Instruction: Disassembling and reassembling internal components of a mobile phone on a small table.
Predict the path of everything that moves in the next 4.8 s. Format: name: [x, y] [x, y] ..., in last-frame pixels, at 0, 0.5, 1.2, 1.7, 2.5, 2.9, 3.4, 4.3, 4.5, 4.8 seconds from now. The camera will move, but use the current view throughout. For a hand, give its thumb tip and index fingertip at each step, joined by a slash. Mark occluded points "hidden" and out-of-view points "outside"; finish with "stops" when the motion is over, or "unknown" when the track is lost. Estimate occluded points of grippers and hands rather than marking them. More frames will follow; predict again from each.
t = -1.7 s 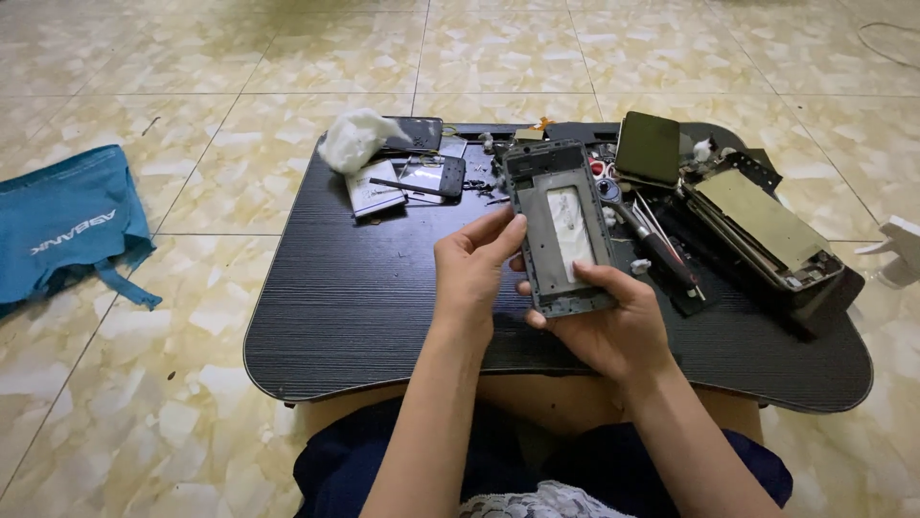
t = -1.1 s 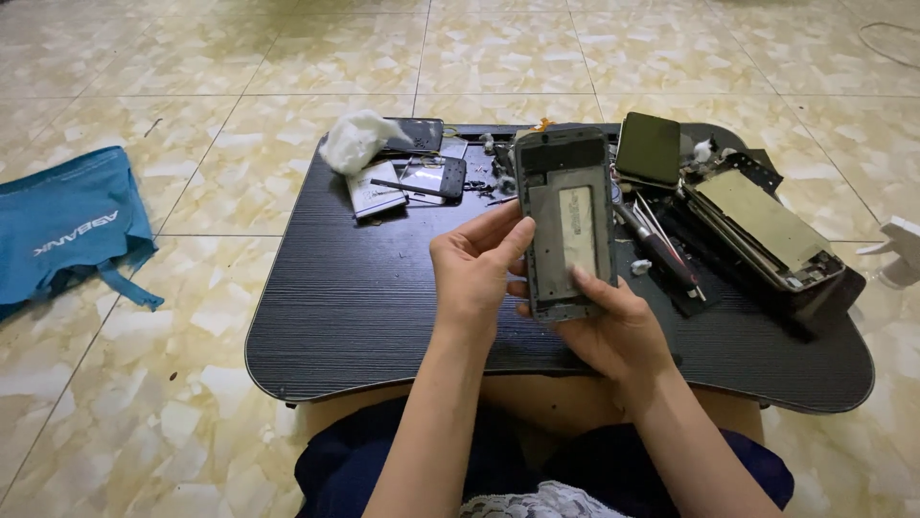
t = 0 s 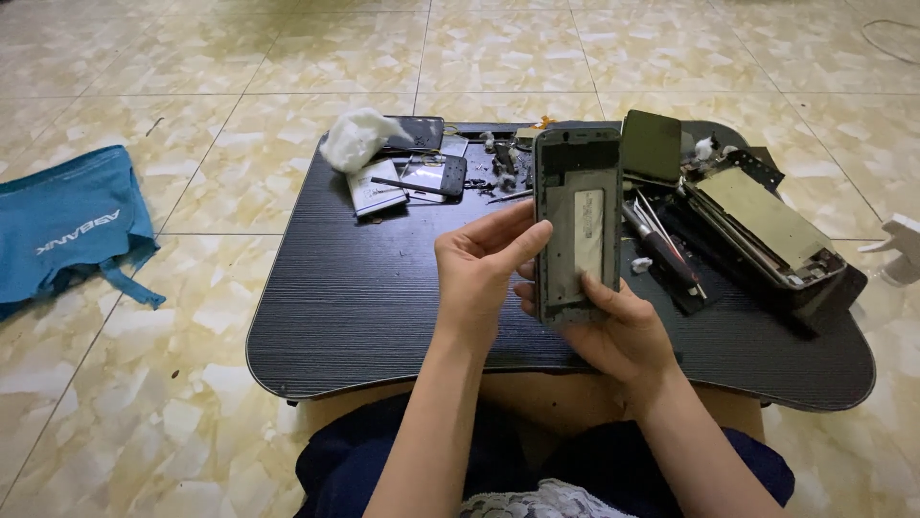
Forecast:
phone body with exposed circuit board: [578, 224] [584, 226] [567, 248] [496, 274] [510, 281] [512, 282] [519, 280] [528, 283] stops
dark phone midframe with rectangular cutout: [579, 224] [586, 226] [569, 248] [497, 271] [522, 259] [532, 249] [545, 251] [554, 249] [579, 249] [590, 244]
silver phone battery with white label: [589, 237] [596, 238] [582, 251] [511, 268] [525, 282] [528, 283] [534, 282] [542, 286] stops
left hand: [549, 226]/[532, 197] [563, 235]/[542, 199] [555, 226]/[549, 187] [403, 227]/[502, 200] [414, 228]/[515, 200] [416, 226]/[516, 199] [419, 224]/[515, 197] [445, 214]/[537, 201] [440, 224]/[521, 206] [443, 225]/[517, 207]
right hand: [586, 268]/[562, 246] [597, 275]/[570, 252] [596, 281]/[569, 271] [507, 283]/[540, 266] [489, 253]/[524, 221] [505, 245]/[530, 224] [518, 239]/[533, 226] [528, 250]/[544, 233] [561, 230]/[555, 232] [584, 210]/[568, 235]

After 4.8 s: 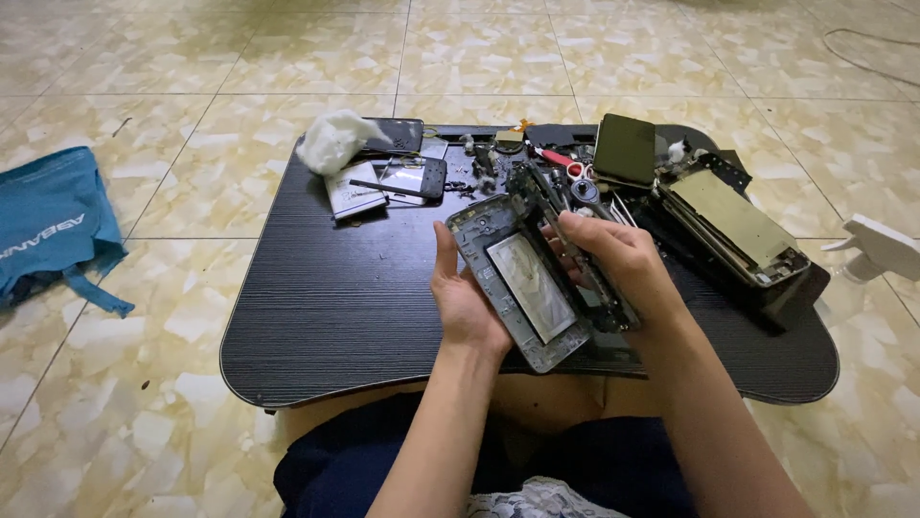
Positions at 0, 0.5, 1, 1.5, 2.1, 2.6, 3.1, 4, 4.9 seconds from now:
phone body with exposed circuit board: [517, 285] [517, 285] [515, 284] [521, 296] [411, 273] [410, 272] [420, 274] [441, 292] [448, 288]
dark phone midframe with rectangular cutout: [574, 246] [568, 251] [565, 250] [569, 268] [541, 236] [530, 254] stops
silver phone battery with white label: [530, 286] [530, 287] [527, 287] [526, 300] [424, 271] [424, 271] [433, 276] [452, 296] [459, 292]
left hand: [429, 228]/[502, 210] [427, 227]/[499, 210] [427, 227]/[495, 209] [450, 217]/[523, 208] [331, 233]/[402, 206] [309, 220]/[398, 194] [351, 210]/[419, 203] [455, 266]/[424, 254] [443, 279]/[418, 239]
right hand: [568, 213]/[553, 238] [548, 226]/[538, 236] [547, 224]/[544, 238] [559, 232]/[554, 275] [517, 256]/[550, 246] [495, 269]/[527, 257] [516, 257]/[529, 257] [520, 276]/[525, 283] [534, 271]/[534, 283]

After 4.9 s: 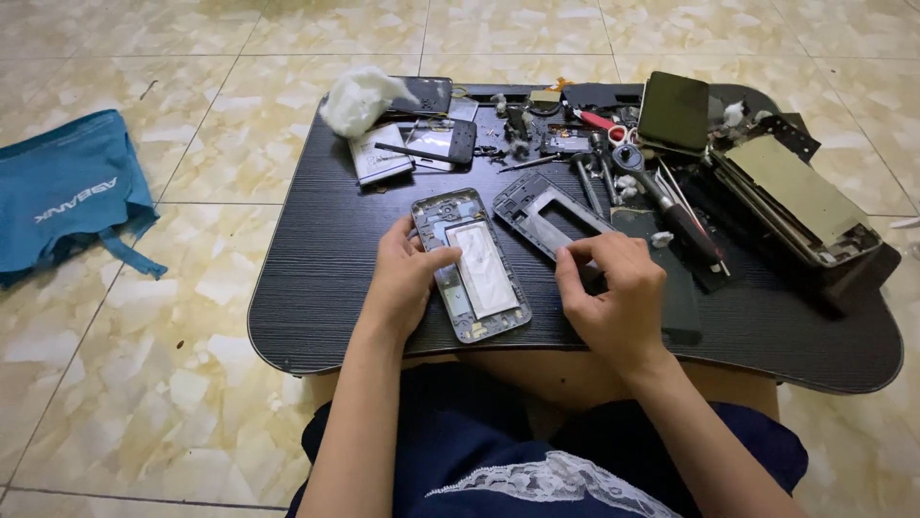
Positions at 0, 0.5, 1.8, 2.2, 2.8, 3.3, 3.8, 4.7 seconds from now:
silver phone battery with white label: [482, 269] [481, 267] [596, 227] [596, 228] [585, 229] [590, 229] [560, 231] [560, 231]
gray precision screwdriver: [588, 189] [588, 189] [588, 189] [588, 189] [588, 189] [588, 189] [591, 171] [577, 154]
left hand: [465, 255]/[440, 213] [452, 248]/[434, 207] [456, 237]/[439, 204] [457, 233]/[442, 204] [457, 231]/[442, 202] [456, 230]/[441, 204] [458, 235]/[443, 205] [484, 254]/[426, 199]
right hand: [563, 247]/[563, 259] [468, 314]/[507, 266] [610, 223]/[622, 234] [603, 228]/[620, 226] [603, 224]/[608, 230] [604, 228]/[610, 228] [597, 193]/[608, 189] [568, 151]/[566, 160]

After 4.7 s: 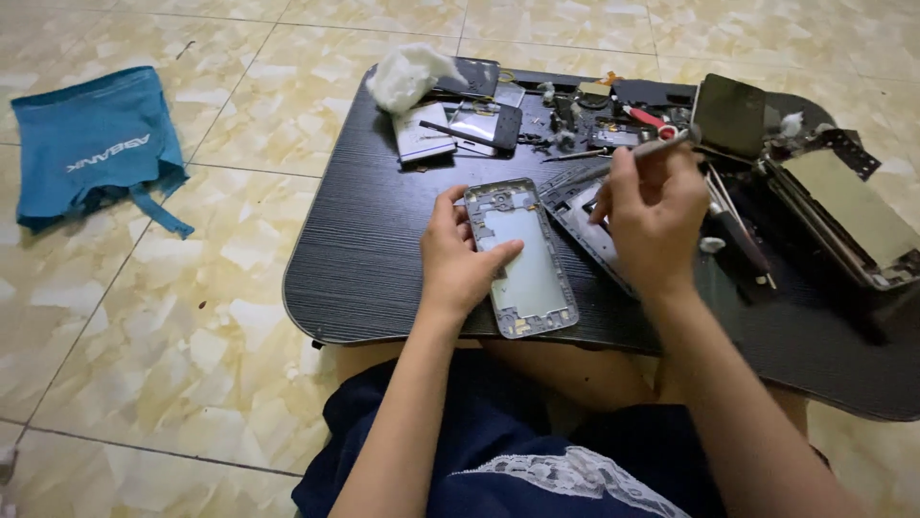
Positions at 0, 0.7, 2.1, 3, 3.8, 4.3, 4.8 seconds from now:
phone body with exposed circuit board: [520, 258] [542, 279] [558, 323] [557, 330] [547, 333] [540, 324] [540, 324]
gray precision screwdriver: [632, 155] [639, 186] [626, 216] [596, 204] [517, 205] [552, 208] [554, 209]
left hand: [519, 250]/[463, 189] [534, 230]/[508, 216] [561, 263]/[548, 249] [563, 275]/[542, 259] [519, 266]/[487, 223] [510, 277]/[485, 237] [511, 276]/[486, 240]
right hand: [622, 152]/[618, 161] [626, 173]/[619, 179] [616, 208]/[608, 208] [588, 207]/[577, 199] [505, 208]/[510, 219] [555, 190]/[543, 205] [551, 194]/[542, 209]

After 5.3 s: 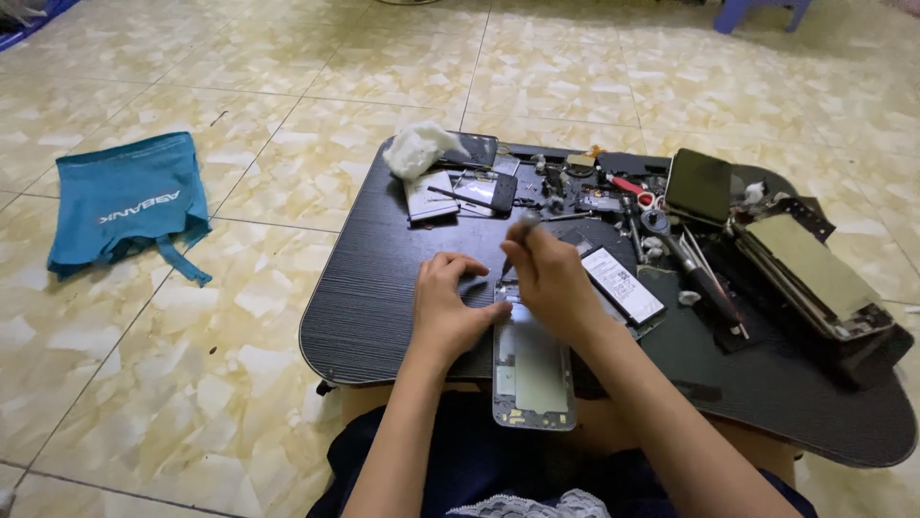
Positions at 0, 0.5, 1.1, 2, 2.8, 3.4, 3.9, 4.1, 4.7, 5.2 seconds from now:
phone body with exposed circuit board: [532, 355] [543, 360] [543, 360] [543, 360] [543, 360] [543, 360] [543, 360] [543, 360] [543, 360] [554, 341]
left hand: [511, 312]/[485, 282] [486, 253]/[488, 220] [516, 231]/[515, 192] [519, 231]/[514, 210] [525, 232]/[527, 215] [534, 242]/[534, 226] [531, 242]/[525, 225] [530, 239]/[525, 224] [541, 252]/[544, 230] [520, 314]/[500, 286]
right hand: [502, 243]/[509, 251] [492, 241]/[496, 257] [497, 248]/[502, 267] [502, 260]/[495, 266] [501, 261]/[496, 259] [508, 268]/[503, 260] [506, 261]/[498, 260] [503, 261]/[494, 258] [518, 272]/[507, 267] [501, 265]/[504, 269]

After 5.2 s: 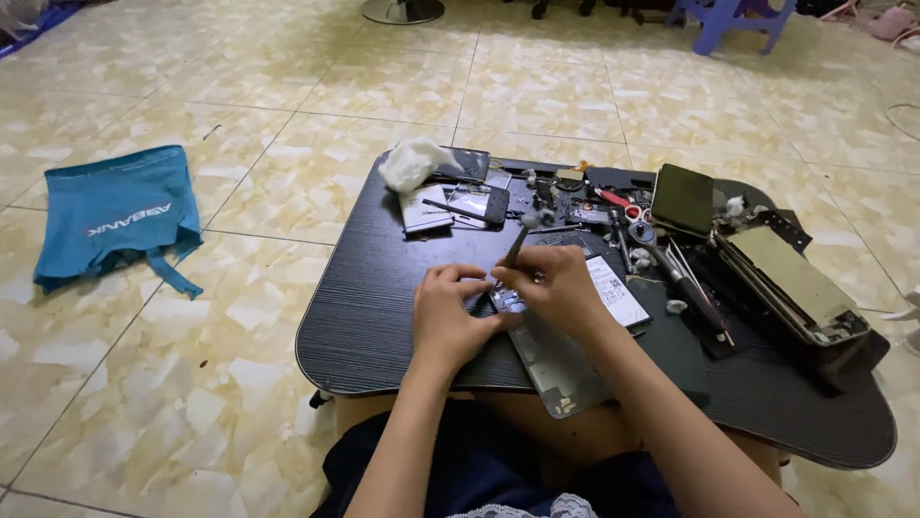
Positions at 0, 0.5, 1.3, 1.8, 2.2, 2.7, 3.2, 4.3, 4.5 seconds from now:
phone body with exposed circuit board: [549, 345] [549, 346] [545, 350] [546, 353] [551, 355] [518, 325] [483, 253] [448, 320] [450, 320]
gray precision screwdriver: [513, 252] [506, 249] [557, 237] [646, 273] [632, 273] [616, 276] [604, 252] [539, 276] [538, 276]
left hand: [514, 321]/[494, 292] [516, 320]/[495, 293] [510, 315]/[493, 290] [495, 290]/[475, 297] [587, 329]/[490, 290] [534, 320]/[489, 280] [487, 236]/[489, 220] [478, 301]/[472, 314] [487, 296]/[477, 304]
right hand: [496, 272]/[499, 275] [492, 276]/[501, 285] [532, 258]/[536, 250] [606, 264]/[615, 243] [600, 266]/[615, 242] [590, 276]/[602, 248] [620, 264]/[611, 237] [539, 275]/[529, 266] [540, 278]/[530, 268]

